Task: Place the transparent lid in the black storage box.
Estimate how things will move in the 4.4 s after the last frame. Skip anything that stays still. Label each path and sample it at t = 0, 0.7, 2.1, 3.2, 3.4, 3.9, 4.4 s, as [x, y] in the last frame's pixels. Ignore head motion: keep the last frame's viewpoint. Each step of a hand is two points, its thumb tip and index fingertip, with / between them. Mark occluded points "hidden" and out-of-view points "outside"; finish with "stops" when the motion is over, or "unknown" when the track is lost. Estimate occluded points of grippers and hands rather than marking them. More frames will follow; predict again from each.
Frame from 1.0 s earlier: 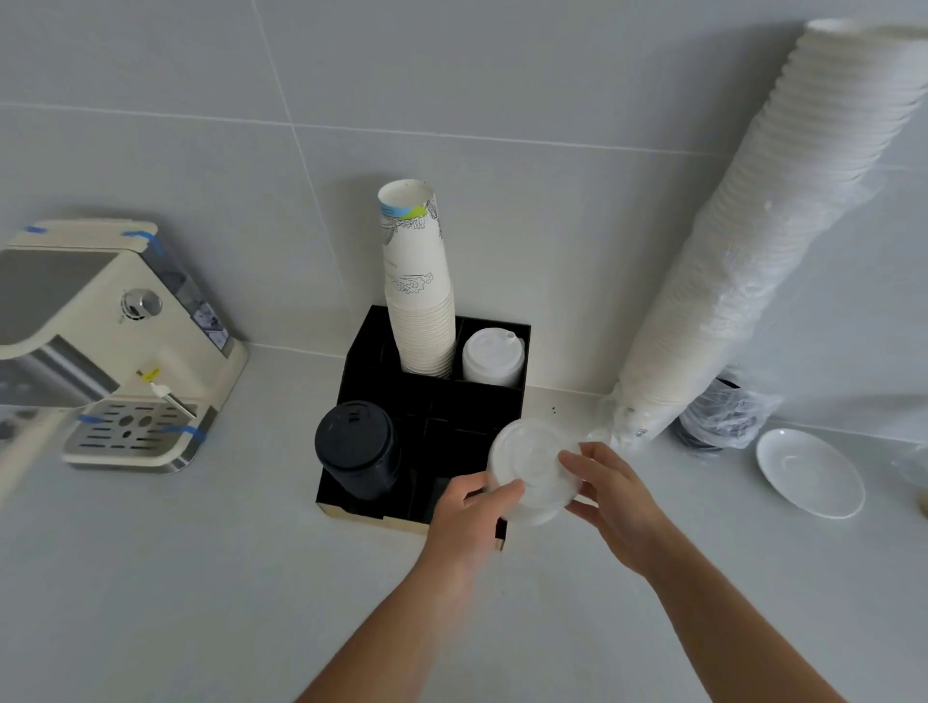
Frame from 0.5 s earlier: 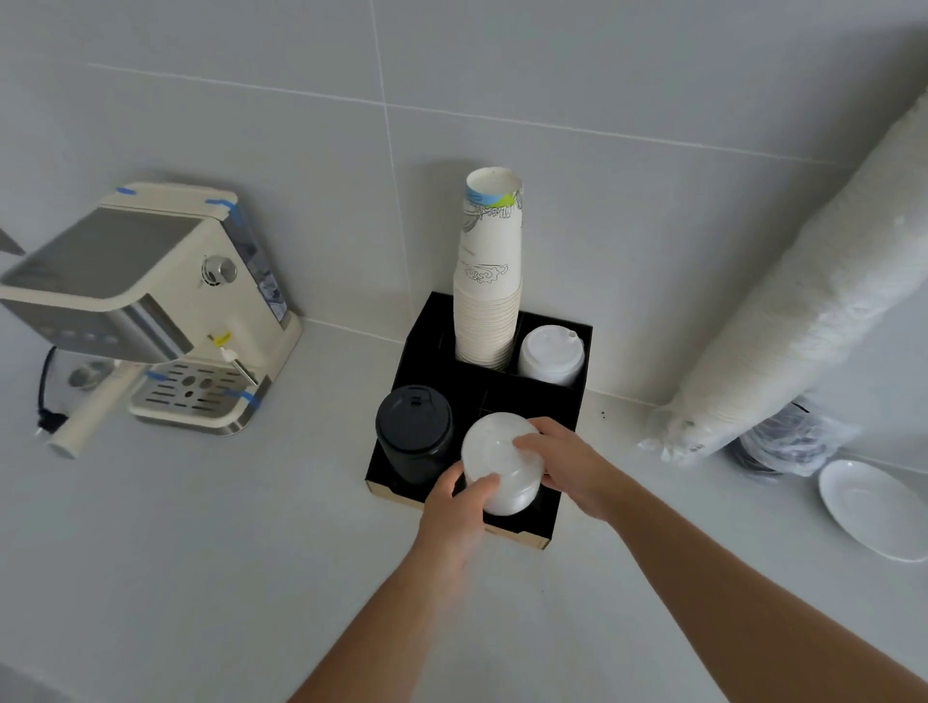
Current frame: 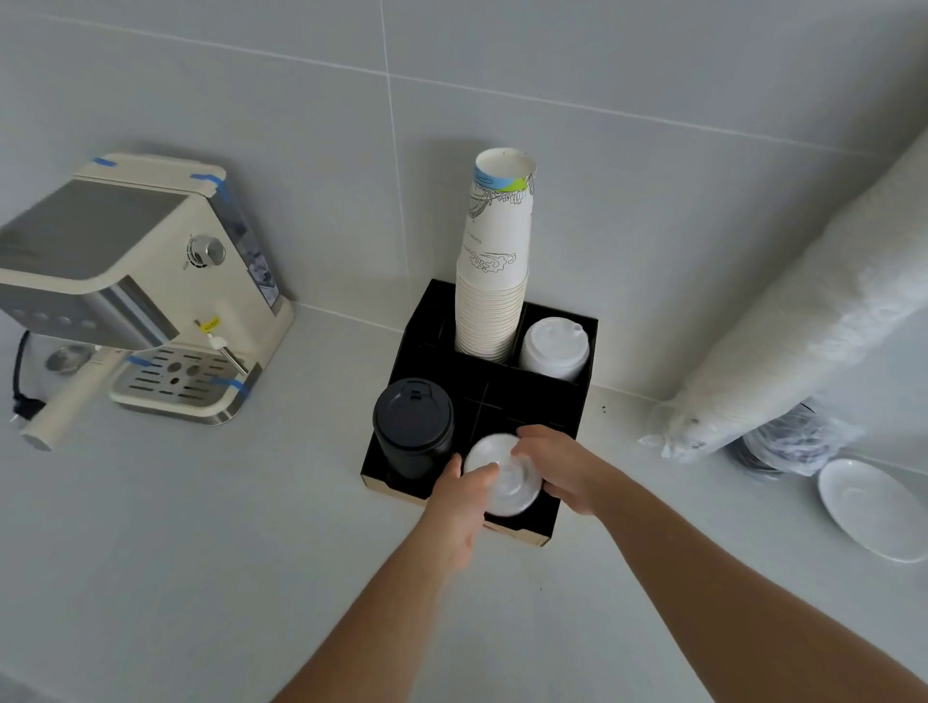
stack of transparent lids: [503, 474] [505, 464] [523, 462] [521, 474] stops
left hand: [499, 468]/[462, 452] [502, 492]/[469, 441] [523, 459]/[515, 463] [407, 414]/[413, 422] [396, 398]/[410, 414] [392, 392]/[402, 408] [382, 401]/[381, 418]
right hand: [517, 455]/[512, 434] [534, 455]/[527, 449] [568, 472]/[557, 439] [424, 404]/[423, 395] [426, 397]/[427, 389] [425, 394]/[420, 384] [429, 394]/[424, 377]

